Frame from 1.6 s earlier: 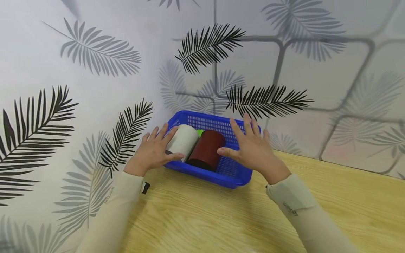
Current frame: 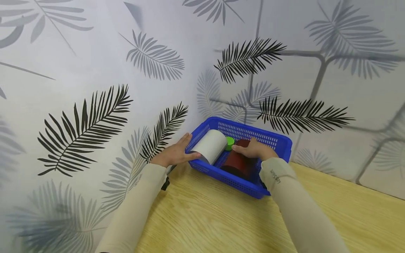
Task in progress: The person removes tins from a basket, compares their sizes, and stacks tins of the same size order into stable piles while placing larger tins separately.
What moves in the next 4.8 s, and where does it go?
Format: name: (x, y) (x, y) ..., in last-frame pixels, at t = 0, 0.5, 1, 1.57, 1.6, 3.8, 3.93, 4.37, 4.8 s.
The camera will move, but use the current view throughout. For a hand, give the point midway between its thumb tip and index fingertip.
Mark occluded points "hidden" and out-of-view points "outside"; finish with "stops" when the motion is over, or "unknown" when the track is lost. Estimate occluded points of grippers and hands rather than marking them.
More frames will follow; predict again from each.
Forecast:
large dark red tin: (240, 159) (244, 160) (240, 157) (249, 146) (251, 147) hidden hidden outside outside
right hand: (242, 141) (247, 142) (243, 139) (258, 141) (261, 142) unknown

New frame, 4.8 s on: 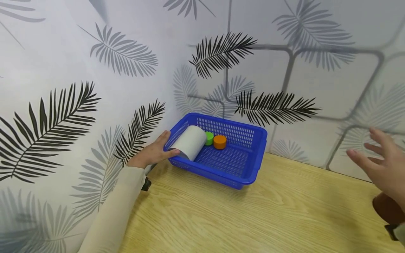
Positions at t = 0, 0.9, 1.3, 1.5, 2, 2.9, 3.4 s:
large white tin: (189, 142) (189, 142) (189, 142) (189, 142) (189, 142) (195, 140) (215, 131)
right hand: (348, 137) (247, 118) (228, 119) (220, 124) (206, 137) (207, 135) (230, 130)

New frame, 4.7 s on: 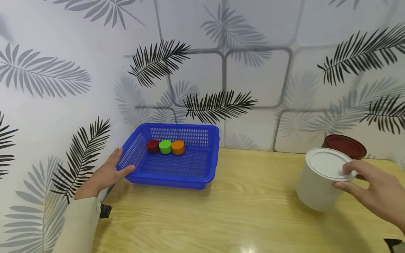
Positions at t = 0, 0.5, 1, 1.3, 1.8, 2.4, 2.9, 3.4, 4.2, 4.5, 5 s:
large white tin: (324, 179) (327, 189) (331, 202) stops
small orange tin: (178, 147) (178, 147) (178, 147) (178, 147) (178, 147) (178, 147) (181, 151) (175, 142) (211, 142) (231, 147) (271, 156)

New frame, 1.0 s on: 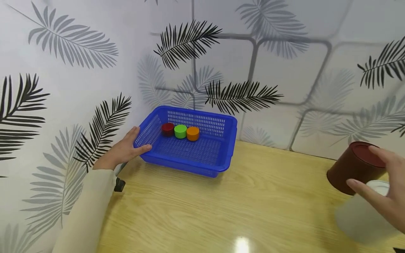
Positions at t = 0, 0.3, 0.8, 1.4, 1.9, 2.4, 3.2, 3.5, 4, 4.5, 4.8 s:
small orange tin: (193, 134) (193, 134) (193, 134) (193, 134) (196, 139) (192, 129) (230, 134) (249, 141) (289, 155) (290, 163) (286, 164)
right hand: (345, 156) (275, 141) (216, 118) (193, 123) (194, 138) (189, 128) (227, 132) (244, 137) (281, 151) (283, 159) (279, 140)

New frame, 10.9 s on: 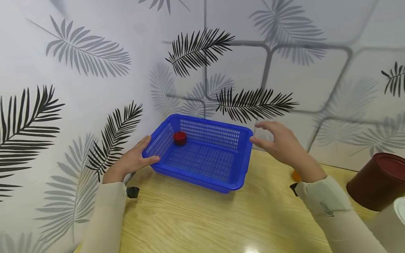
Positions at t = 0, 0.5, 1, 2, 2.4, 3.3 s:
small red tin: (180, 138) (180, 138) (180, 138) (188, 144) (190, 134) (271, 154)
right hand: (250, 132) (210, 122) unknown

